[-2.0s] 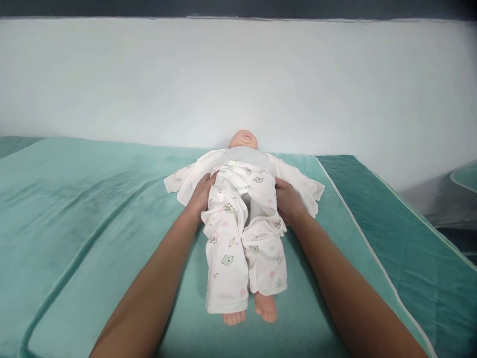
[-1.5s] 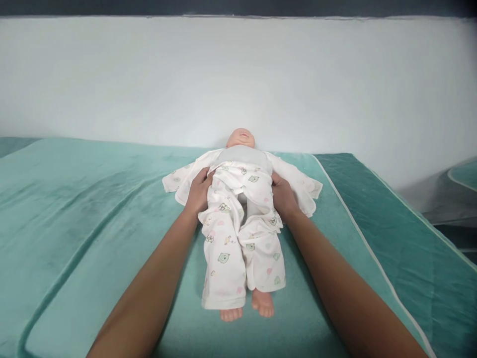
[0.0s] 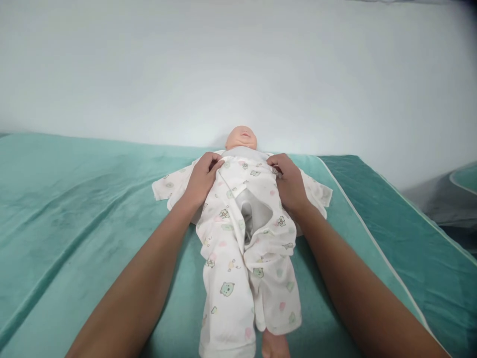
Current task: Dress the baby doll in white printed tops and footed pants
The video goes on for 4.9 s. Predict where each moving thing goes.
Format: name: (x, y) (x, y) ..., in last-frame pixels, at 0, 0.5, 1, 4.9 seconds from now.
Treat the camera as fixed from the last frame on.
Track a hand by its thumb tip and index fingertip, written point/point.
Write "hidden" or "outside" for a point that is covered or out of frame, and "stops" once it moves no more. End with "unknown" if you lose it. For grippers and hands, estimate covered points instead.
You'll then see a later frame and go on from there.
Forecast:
white printed baby pants: (244, 247) (244, 240) (246, 236) hidden
left hand: (223, 162)/(222, 166) (219, 153)/(216, 159) (221, 165)/(230, 156) unknown
right hand: (273, 178)/(266, 173) (267, 171)/(267, 168) (270, 174)/(264, 168) unknown

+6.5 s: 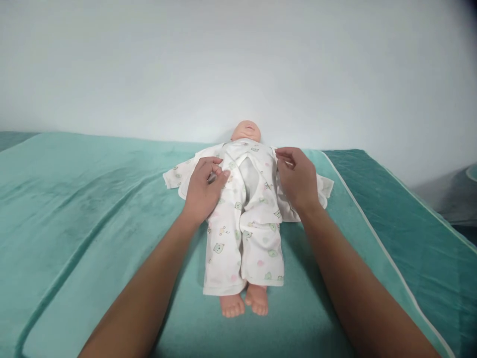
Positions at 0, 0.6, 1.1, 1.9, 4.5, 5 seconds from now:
left hand: (227, 174)/(222, 181) (214, 172)/(208, 171) (224, 176)/(223, 171) (219, 171)/(218, 169) (215, 173)/(227, 165) (228, 145)/(228, 145)
right hand: (278, 166)/(272, 155) (245, 181)/(232, 172) (236, 189)/(226, 178) (244, 183)/(244, 173) unknown

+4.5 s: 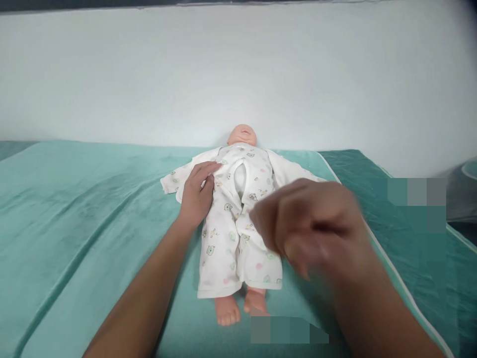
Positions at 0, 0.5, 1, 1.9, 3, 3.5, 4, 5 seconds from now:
white printed baby pants: (240, 217) (238, 218) (236, 222) (238, 216) (238, 217) (237, 231) stops
left hand: (210, 177)/(222, 168) (223, 148)/(224, 148) (227, 146)/(221, 151) unknown

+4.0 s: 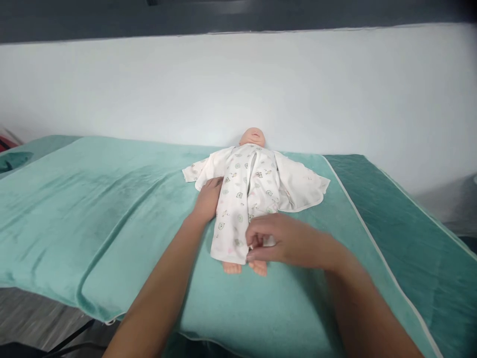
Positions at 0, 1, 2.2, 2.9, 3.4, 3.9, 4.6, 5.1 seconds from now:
left hand: (227, 193)/(231, 181) (221, 189)/(229, 185) (222, 191)/(229, 186) (233, 198)/(236, 193) (236, 197)/(238, 192) (238, 195)/(236, 195) (224, 204)/(224, 211) (204, 190)/(204, 188)
right hand: (251, 259)/(258, 255) (272, 259)/(275, 263) (282, 228)/(275, 226) (261, 203)/(256, 193) (255, 214)/(249, 194) (260, 207)/(252, 192) (275, 218)/(268, 222) (308, 192)/(316, 192)

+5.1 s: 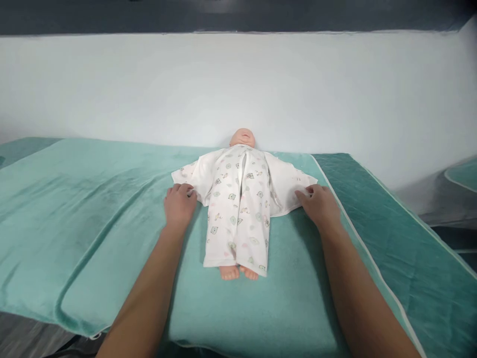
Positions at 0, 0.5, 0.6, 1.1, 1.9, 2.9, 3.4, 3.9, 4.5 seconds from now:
white printed baby top: (244, 177) (238, 174) (235, 174) (235, 170) (236, 169) (241, 176) stops
left hand: (193, 193)/(194, 190) (191, 189)/(186, 190) (190, 188)/(187, 191) (207, 169)/(205, 179) (239, 195)/(238, 200) (239, 145)/(238, 145) (240, 145)/(240, 146) (240, 147)/(240, 143) (238, 147)/(243, 150)

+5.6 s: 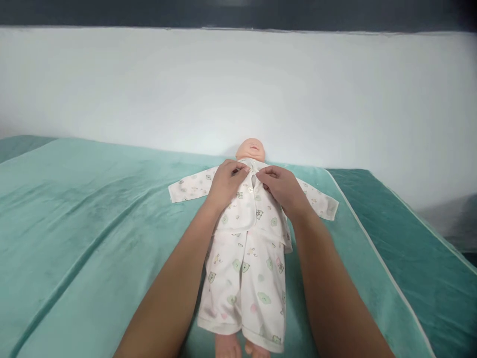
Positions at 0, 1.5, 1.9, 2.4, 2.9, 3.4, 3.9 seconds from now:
left hand: (248, 170)/(249, 174) (253, 173)/(249, 181) (249, 176)/(248, 177) (253, 191)/(251, 196) (251, 190)/(251, 193) (252, 192)/(250, 191) (256, 191)/(251, 191)
right hand: (257, 176)/(258, 179) (248, 183)/(253, 173) (258, 197)/(264, 192) (259, 200)/(272, 206) (254, 186)/(264, 203) (256, 181)/(260, 195) (255, 183)/(259, 191)

